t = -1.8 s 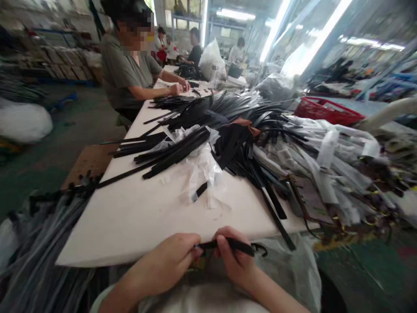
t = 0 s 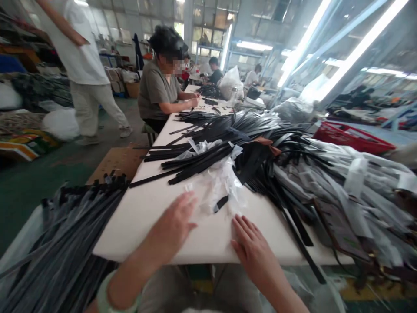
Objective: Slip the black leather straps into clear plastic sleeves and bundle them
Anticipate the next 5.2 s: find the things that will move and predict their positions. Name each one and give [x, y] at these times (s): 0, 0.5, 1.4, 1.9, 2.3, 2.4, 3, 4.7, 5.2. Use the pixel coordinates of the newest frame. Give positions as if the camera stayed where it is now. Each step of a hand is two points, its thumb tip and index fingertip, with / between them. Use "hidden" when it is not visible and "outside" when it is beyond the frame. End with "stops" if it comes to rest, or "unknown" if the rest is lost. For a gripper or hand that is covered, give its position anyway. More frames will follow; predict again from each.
clear plastic sleeve: [231, 198] [237, 225] hidden hidden hidden hidden [190, 233] [136, 263] [162, 252]
black leather strap: [295, 235] [295, 235] [284, 217] [237, 178] [253, 171] [254, 171] [249, 176] [241, 184] [219, 191]
left hand: [192, 220]/[198, 200] [233, 259]/[239, 252] unknown
right hand: [234, 240]/[231, 220] [256, 266]/[242, 249] [301, 265]/[305, 275] [175, 235]/[181, 233] [203, 203]/[206, 204] [202, 207]/[204, 207] [206, 214]/[209, 216] [208, 201]/[198, 198] unknown

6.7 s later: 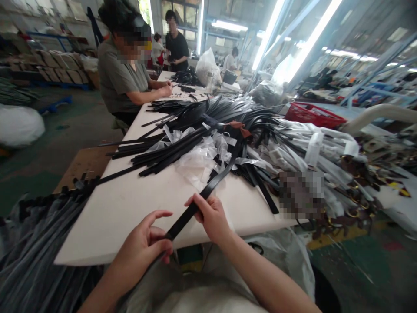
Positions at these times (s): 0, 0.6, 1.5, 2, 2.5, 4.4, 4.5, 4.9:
clear plastic sleeve: [160, 252] [170, 234] [164, 238] [163, 241] [181, 270] hidden hidden hidden
black leather strap: [212, 185] [205, 195] [214, 191] [212, 228] [205, 269] hidden hidden hidden
clear plastic sleeve: hidden [228, 205] [228, 205] [228, 205] [228, 205] [227, 205] [225, 205] [192, 267]
left hand: [174, 238]/[170, 214] [180, 233]/[173, 252] [168, 239]/[166, 257] [169, 244]/[168, 260] [179, 275]/[178, 287] [25, 238]/outside [45, 236]/[19, 224] [184, 278]/[188, 263]
right hand: [188, 200]/[179, 214] [176, 219]/[169, 228] [177, 217]/[171, 220] [196, 229]/[190, 232] [218, 262]/[204, 264] [228, 221]/[234, 225] [226, 223]/[232, 228] [198, 266]/[202, 268]

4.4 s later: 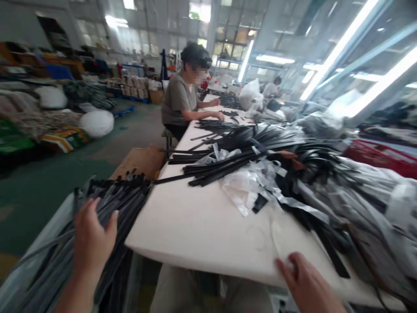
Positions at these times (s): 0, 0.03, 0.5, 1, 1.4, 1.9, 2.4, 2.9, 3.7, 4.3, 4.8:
clear plastic sleeve: [277, 239] [275, 238] [260, 297] [225, 308] [234, 271] [228, 261] [228, 264] [232, 271] [228, 273] [234, 256] [184, 263]
black leather strap: [329, 248] [329, 248] [329, 248] [329, 248] [323, 223] [313, 219] [309, 217] [302, 217] [296, 217] [315, 241] [320, 234]
left hand: [118, 210]/[103, 197] [132, 213]/[120, 198] [257, 307]/[253, 291] outside/[206, 272] [232, 267]/[237, 259] [228, 261]/[228, 248] [225, 271]/[229, 248] [227, 278]/[234, 253] [234, 272]/[235, 241] [241, 261]/[234, 236] [149, 278]/[159, 269]
right hand: [281, 259]/[288, 268] [279, 260]/[285, 270] [269, 300]/[266, 304] [239, 295]/[236, 299] [328, 241]/[333, 238] [309, 269]/[296, 265] [259, 245]/[260, 247] [257, 254]/[257, 254] [253, 243]/[238, 242] [252, 255]/[242, 237] [274, 230]/[271, 228]

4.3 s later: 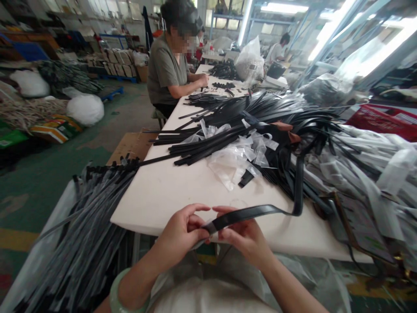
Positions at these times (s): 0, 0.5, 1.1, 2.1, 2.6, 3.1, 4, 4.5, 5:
clear plastic sleeve: [207, 230] [162, 237] [200, 239] [193, 235] [115, 268] [131, 251] [202, 242] hidden hidden
black leather strap: [287, 211] [291, 204] [272, 219] [227, 220] [230, 228] [223, 228] [202, 238] hidden hidden
left hand: [212, 233]/[210, 211] [130, 252]/[140, 243] [206, 242]/[206, 252] [195, 236]/[195, 255] [197, 242]/[197, 261] [196, 236]/[197, 256] [206, 248]/[203, 256] unknown
right hand: [220, 228]/[215, 212] [247, 204]/[245, 202] [208, 243]/[205, 236] [240, 204]/[234, 209] [252, 205]/[244, 215] [252, 217]/[249, 213] [221, 224]/[220, 230] [203, 214]/[198, 207] [257, 200]/[256, 192]

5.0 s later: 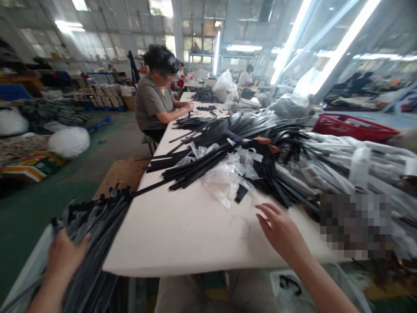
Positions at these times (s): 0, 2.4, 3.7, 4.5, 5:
clear plastic sleeve: hidden hidden [215, 263] [230, 261] [233, 279]
black leather strap: hidden [279, 184] [282, 181] [276, 208] [271, 206]
right hand: [256, 215]/[254, 206] [208, 295]/[200, 242] [285, 200]/[292, 206] [242, 249]/[250, 255] [241, 251]/[246, 255]

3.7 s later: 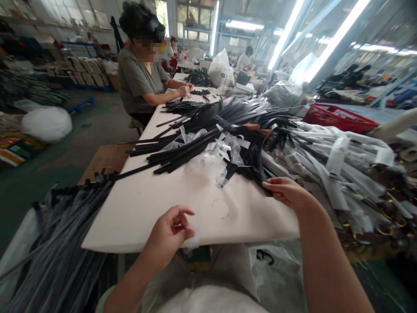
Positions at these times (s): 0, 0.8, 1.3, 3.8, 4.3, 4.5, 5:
clear plastic sleeve: [189, 241] [204, 238] [205, 253] hidden hidden hidden [200, 236]
black leather strap: [259, 165] [242, 187] [241, 187] hidden [254, 199] [238, 195] [211, 222]
left hand: [194, 231]/[193, 216] [198, 246]/[201, 227] [204, 250]/[211, 228] unknown
right hand: [262, 184]/[269, 190] [212, 227]/[220, 232] [212, 229]/[218, 233] unknown

